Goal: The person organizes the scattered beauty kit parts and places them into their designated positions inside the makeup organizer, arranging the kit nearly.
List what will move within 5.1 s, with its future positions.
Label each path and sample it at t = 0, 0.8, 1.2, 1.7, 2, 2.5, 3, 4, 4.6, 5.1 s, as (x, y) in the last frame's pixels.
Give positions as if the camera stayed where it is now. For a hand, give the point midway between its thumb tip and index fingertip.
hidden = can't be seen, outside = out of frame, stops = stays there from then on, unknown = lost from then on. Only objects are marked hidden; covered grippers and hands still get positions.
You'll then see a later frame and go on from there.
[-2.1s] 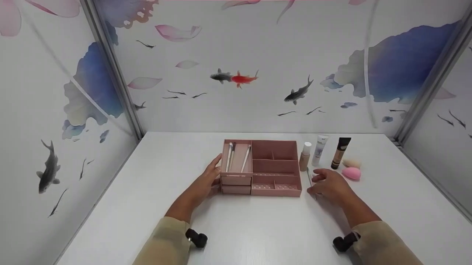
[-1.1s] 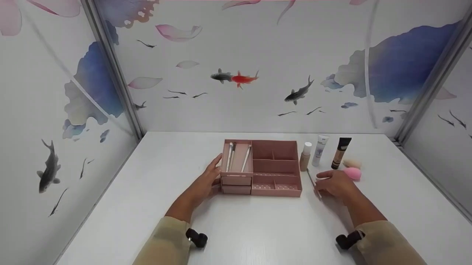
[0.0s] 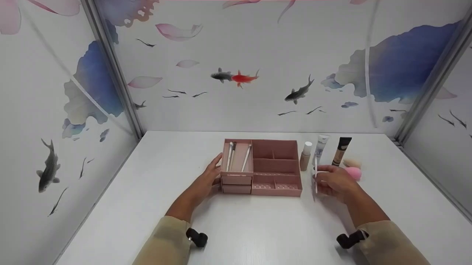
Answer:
slim white makeup brush: (316, 174) (306, 167) (287, 166) (264, 157) (255, 152) (246, 150) (235, 159) stops
right hand: (316, 173) (307, 166) (288, 167) (266, 156) (257, 153) (249, 149) (252, 149) (293, 149) (320, 151) (342, 154)

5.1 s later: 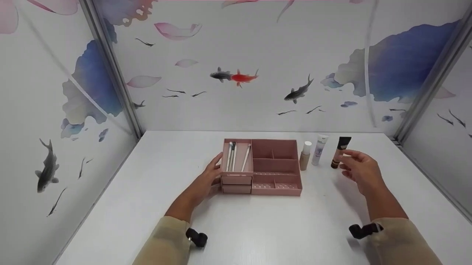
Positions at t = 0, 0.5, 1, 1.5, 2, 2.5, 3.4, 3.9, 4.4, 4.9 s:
pink makeup sponge: (351, 172) (351, 172) (350, 172) (351, 171) (349, 165) (330, 166) (294, 161) (272, 164) (267, 174) (265, 181)
right hand: (341, 154) (360, 160) (361, 167) (358, 170) (355, 164) (335, 164) (300, 159) (278, 163) (274, 174) (271, 180)

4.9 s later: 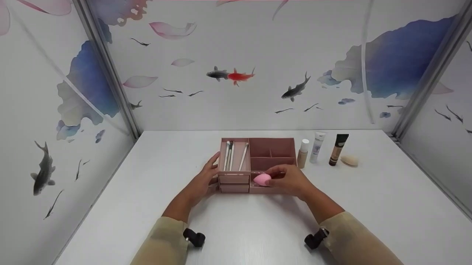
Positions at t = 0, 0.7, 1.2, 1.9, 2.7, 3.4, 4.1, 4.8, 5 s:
beige makeup sponge: (350, 160) (350, 160) (350, 160) (350, 160) (350, 160) (349, 160) (352, 162) (345, 162) (337, 160)
right hand: (269, 179) (271, 177) (286, 161) (319, 157) (350, 151) (359, 156) (360, 159) (350, 161) (342, 159)

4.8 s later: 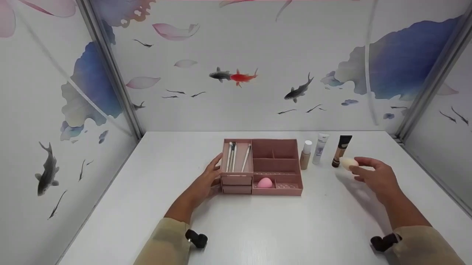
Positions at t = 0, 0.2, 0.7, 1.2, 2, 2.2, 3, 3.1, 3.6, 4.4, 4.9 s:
beige makeup sponge: (349, 163) (340, 162) (311, 160) (291, 161) (289, 171) (288, 175) (289, 183) stops
right hand: (353, 163) (345, 161) (317, 160) (298, 162) (295, 171) (295, 175) (297, 177) (299, 174) (311, 164) (334, 155) (346, 153)

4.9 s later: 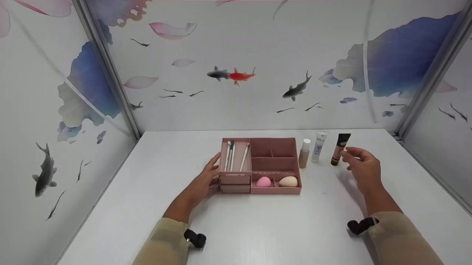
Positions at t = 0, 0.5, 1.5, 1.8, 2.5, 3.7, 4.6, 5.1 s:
black and tan foundation tube: (339, 149) (339, 149) (339, 148) (338, 149) (323, 146) (264, 138) (255, 147) (255, 147)
right hand: (344, 151) (346, 144) (345, 139) (345, 138) (332, 132) (270, 126) (260, 141) (267, 137)

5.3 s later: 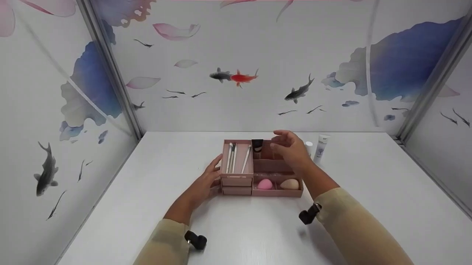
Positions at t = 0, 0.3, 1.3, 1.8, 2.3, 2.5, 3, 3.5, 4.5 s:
white cosmetic tube: (320, 149) (320, 149) (320, 149) (320, 149) (320, 149) (320, 149) (321, 152) (319, 154) (298, 145)
right hand: (275, 140) (292, 144) (325, 144) (331, 144) (329, 138) (327, 138) (329, 140) (328, 140) (309, 130)

